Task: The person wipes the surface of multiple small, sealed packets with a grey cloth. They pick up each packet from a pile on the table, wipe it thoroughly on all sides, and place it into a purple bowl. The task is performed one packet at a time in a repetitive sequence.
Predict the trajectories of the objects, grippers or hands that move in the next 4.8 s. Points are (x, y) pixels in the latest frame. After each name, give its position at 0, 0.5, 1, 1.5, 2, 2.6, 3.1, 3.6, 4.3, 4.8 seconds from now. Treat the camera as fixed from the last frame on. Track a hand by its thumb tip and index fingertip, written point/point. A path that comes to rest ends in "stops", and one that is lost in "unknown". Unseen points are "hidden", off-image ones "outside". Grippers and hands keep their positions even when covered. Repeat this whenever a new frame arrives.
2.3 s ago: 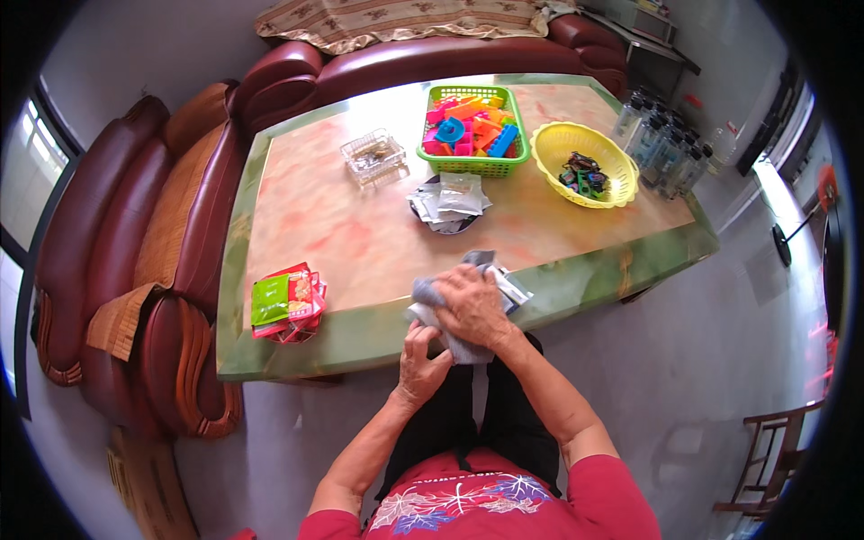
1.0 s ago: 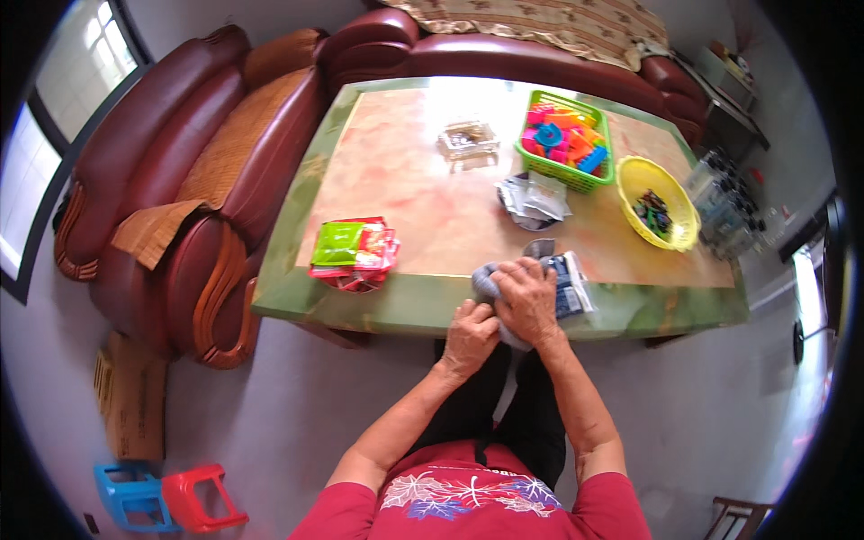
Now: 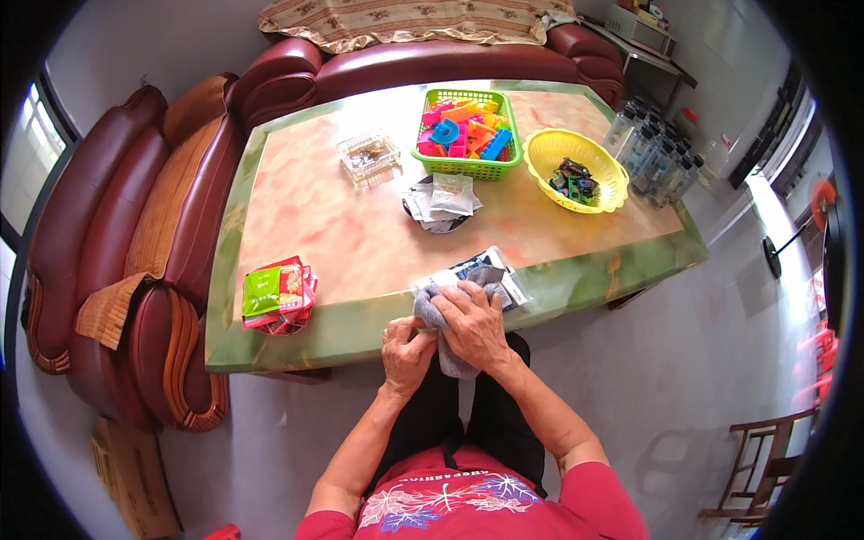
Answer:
grey cloth: (451, 310) (526, 269) (557, 264) (554, 264) (556, 264) (556, 262) (517, 281) (421, 285) (447, 328) (453, 305)
black and white pouch: (475, 278) (537, 253) (567, 247) (565, 246) (569, 247) (570, 247) (570, 255) stops
purple bowl: (440, 220) (440, 220) (436, 220) (399, 238) (429, 179) (359, 236) (422, 298) (415, 287) (435, 292) (426, 299)
white packet with orange print: (452, 193) (452, 193) (452, 193) (425, 217) (512, 234) stops
pile of silver and green packets: (428, 205) (428, 205) (428, 205) (393, 217) (441, 213) (432, 223) stops
left hand: (434, 339)/(434, 333) (491, 300)/(490, 293) (436, 230)/(426, 229) (380, 238)/(369, 232) (405, 197)/(405, 184) (319, 249)/(313, 236) (380, 294)/(379, 284) (389, 296)/(389, 290) (416, 285)/(422, 274) (401, 290)/(407, 280)
right hand: (444, 322)/(437, 300) (517, 277)/(521, 252) (551, 271)/(559, 248) (548, 270)/(558, 246) (548, 274)/(559, 249) (550, 272)/(560, 248) (518, 279)/(518, 254) (420, 292)/(411, 277) (447, 323)/(432, 312) (454, 302)/(449, 293)

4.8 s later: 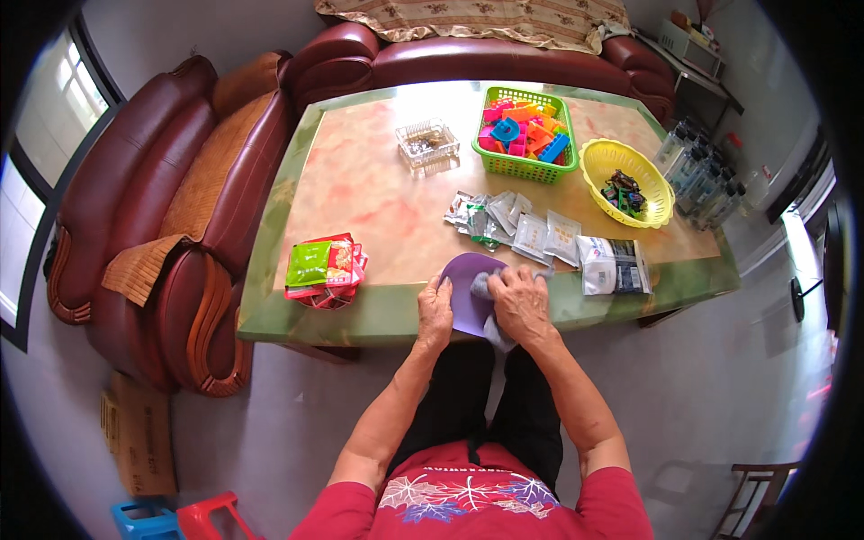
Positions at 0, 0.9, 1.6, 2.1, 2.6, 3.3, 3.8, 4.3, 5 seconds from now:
grey cloth: (497, 300) (500, 343) (521, 321) (478, 278) (511, 354) (507, 344) (556, 317) (582, 309) (598, 304)
purple bowl: (473, 290) (481, 293) (481, 301) (467, 302) (483, 300) (478, 301) (422, 278) stops
white packet with orange print: (563, 238) (563, 238) (563, 238) (563, 238) (563, 238) (563, 238) (563, 238) (563, 238) (569, 259)
left hand: (448, 279)/(454, 271) (456, 282)/(461, 272) (457, 287)/(461, 271) (444, 271)/(461, 283) (455, 283)/(460, 276) (449, 284)/(453, 275) (391, 264)/(390, 251) (440, 268)/(437, 250) (569, 314)/(572, 286)
right hand: (498, 297)/(495, 288) (500, 343)/(481, 332) (520, 319)/(517, 313) (480, 282)/(476, 252) (513, 354)/(494, 351) (501, 347)/(499, 343) (558, 317)/(555, 296) (584, 306)/(585, 289) (596, 306)/(604, 286)

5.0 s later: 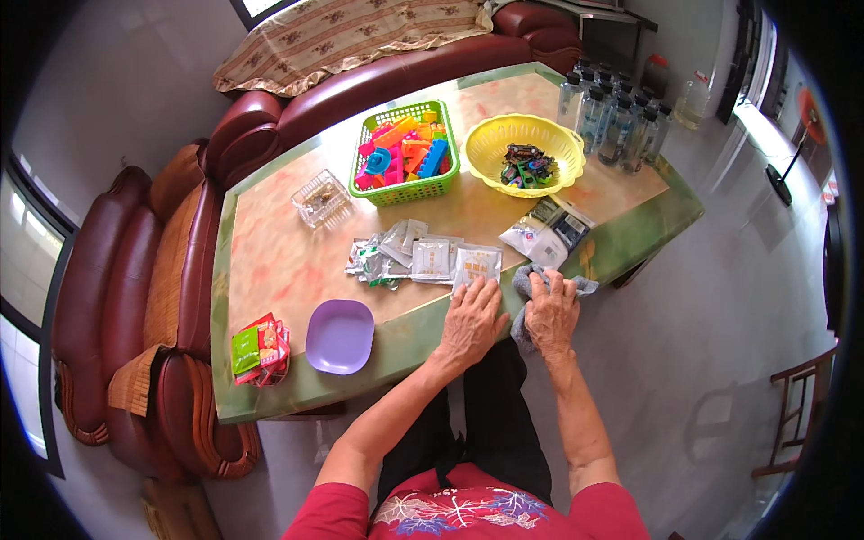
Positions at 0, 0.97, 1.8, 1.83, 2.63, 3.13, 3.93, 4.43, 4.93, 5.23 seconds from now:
grey cloth: (535, 297) (464, 310) (489, 307) (491, 307) (467, 336) (467, 324) (494, 313) (504, 316) (459, 315) (428, 355)
white packet with orange print: (477, 267) (428, 337) (439, 340) (439, 340) (435, 340) (434, 344) (445, 341) (432, 335) (427, 343) (432, 322)
left hand: (504, 318)/(498, 289) (433, 369)/(435, 363) (436, 370)/(443, 360) (437, 370)/(443, 360) (436, 368)/(438, 361) (437, 368)/(440, 362) (438, 365)/(438, 362) (405, 328)/(403, 326) (416, 336)/(420, 338) (416, 339)/(420, 336)
right hand: (534, 299)/(534, 277) (456, 319)/(453, 299) (484, 307)/(479, 290) (483, 309)/(478, 291) (469, 333)/(453, 311) (460, 326)/(454, 308) (491, 318)/(483, 295) (506, 309)/(504, 283) (452, 322)/(447, 298) (430, 358)/(420, 333)

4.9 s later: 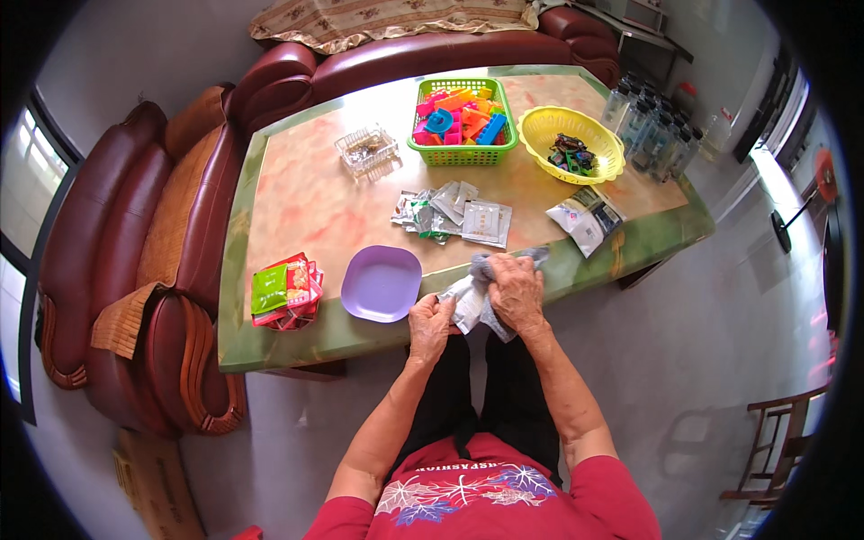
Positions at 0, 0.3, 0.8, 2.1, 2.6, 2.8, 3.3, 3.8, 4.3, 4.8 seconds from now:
grey cloth: (497, 281) (466, 314) (471, 314) (468, 296) (495, 294) (464, 310) (485, 311) (522, 288) (532, 324) (492, 356)
white packet with orange print: (467, 302) (474, 283) (471, 283) hidden (465, 300) (468, 280) (464, 290) (472, 296) (483, 312) (474, 312)
left hand: (453, 295)/(455, 299) (453, 298)/(454, 297) (441, 294)/(451, 294) (447, 292)/(456, 297) (442, 291)/(457, 296) (439, 292)/(453, 296) (449, 293)/(456, 297) (451, 295)/(455, 295) (455, 303)/(461, 298) (459, 303)/(482, 285)
right hand: (489, 286)/(488, 262) (466, 318)/(463, 290) (469, 329)/(460, 302) (464, 306)/(458, 286) (492, 291)/(488, 266) (469, 321)/(454, 303) (488, 321)/(478, 295) (520, 290)/(518, 263) (510, 319)/(505, 301) (489, 361)/(484, 343)

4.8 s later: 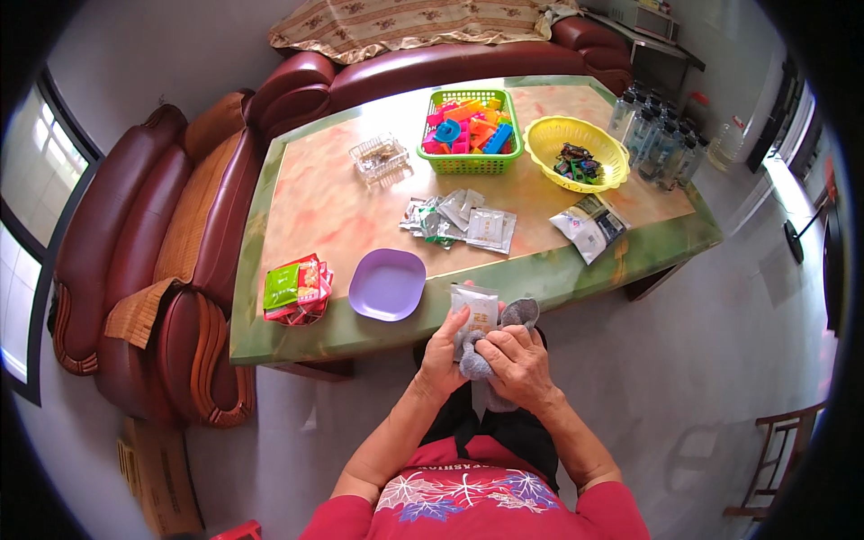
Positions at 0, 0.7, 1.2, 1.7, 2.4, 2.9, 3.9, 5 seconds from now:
grey cloth: (489, 356) (486, 356) (465, 336) (469, 325) (468, 348) (471, 341) (490, 326) (516, 324)
white packet with orange print: (474, 315) (447, 321) (449, 337) (451, 351) (459, 316) (456, 333) (465, 302) (464, 305)
left hand: (459, 305)/(482, 289) (445, 317)/(451, 290) (462, 342)/(461, 310) (441, 323)/(468, 306) (432, 315)/(466, 301) (429, 319)/(465, 310) (457, 331)/(451, 308) (438, 310)/(450, 297)
right hand: (486, 362)/(481, 344) (474, 354)/(469, 324) (458, 337)/(457, 307) (469, 331)/(461, 297) (470, 357)/(454, 331) (467, 353)/(453, 328) (483, 322)/(491, 296) (508, 330)/(510, 296)

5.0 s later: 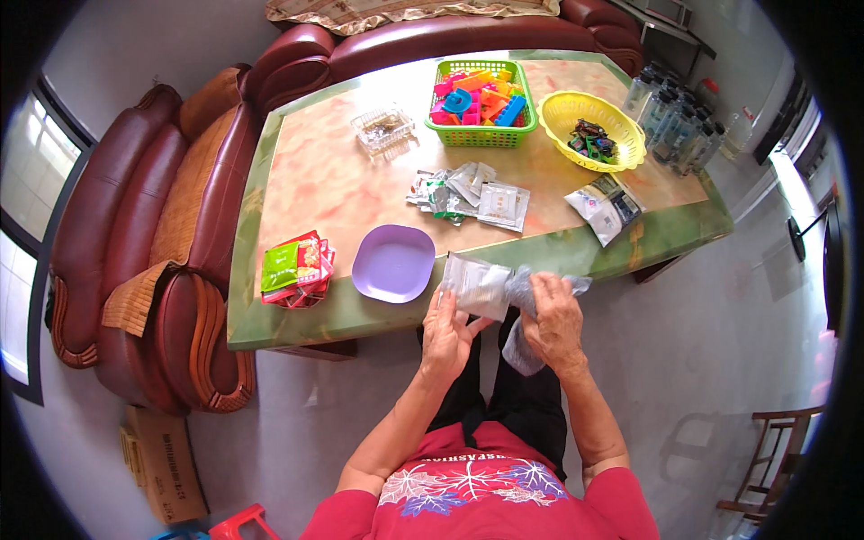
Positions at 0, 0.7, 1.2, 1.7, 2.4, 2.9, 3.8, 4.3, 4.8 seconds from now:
grey cloth: (529, 308) (526, 290) (551, 284) (550, 256) (545, 261) (542, 257) (489, 277) (491, 279) (509, 287)
white packet with orange print: (475, 286) (481, 275) (399, 257) (393, 264) stops
white sealed packet: (499, 204) (499, 204) (499, 204) (499, 204) (499, 204) (503, 204) hidden hidden (482, 268)
left hand: (448, 291)/(460, 277) (459, 282)/(472, 272) (368, 248)/(368, 238) (381, 240)/(371, 224) (509, 264)/(500, 230) (508, 242)/(502, 211) (474, 311)/(476, 299) (480, 310)/(482, 299) (485, 308)/(485, 297)
right hand: (520, 314)/(524, 278) (520, 301)/(510, 266) (552, 276)/(556, 242) (546, 249)/(551, 216) (537, 257)/(538, 232) (534, 255)/(536, 230) (482, 281)/(474, 265) (481, 290)/(473, 279) (506, 296)/(494, 288)

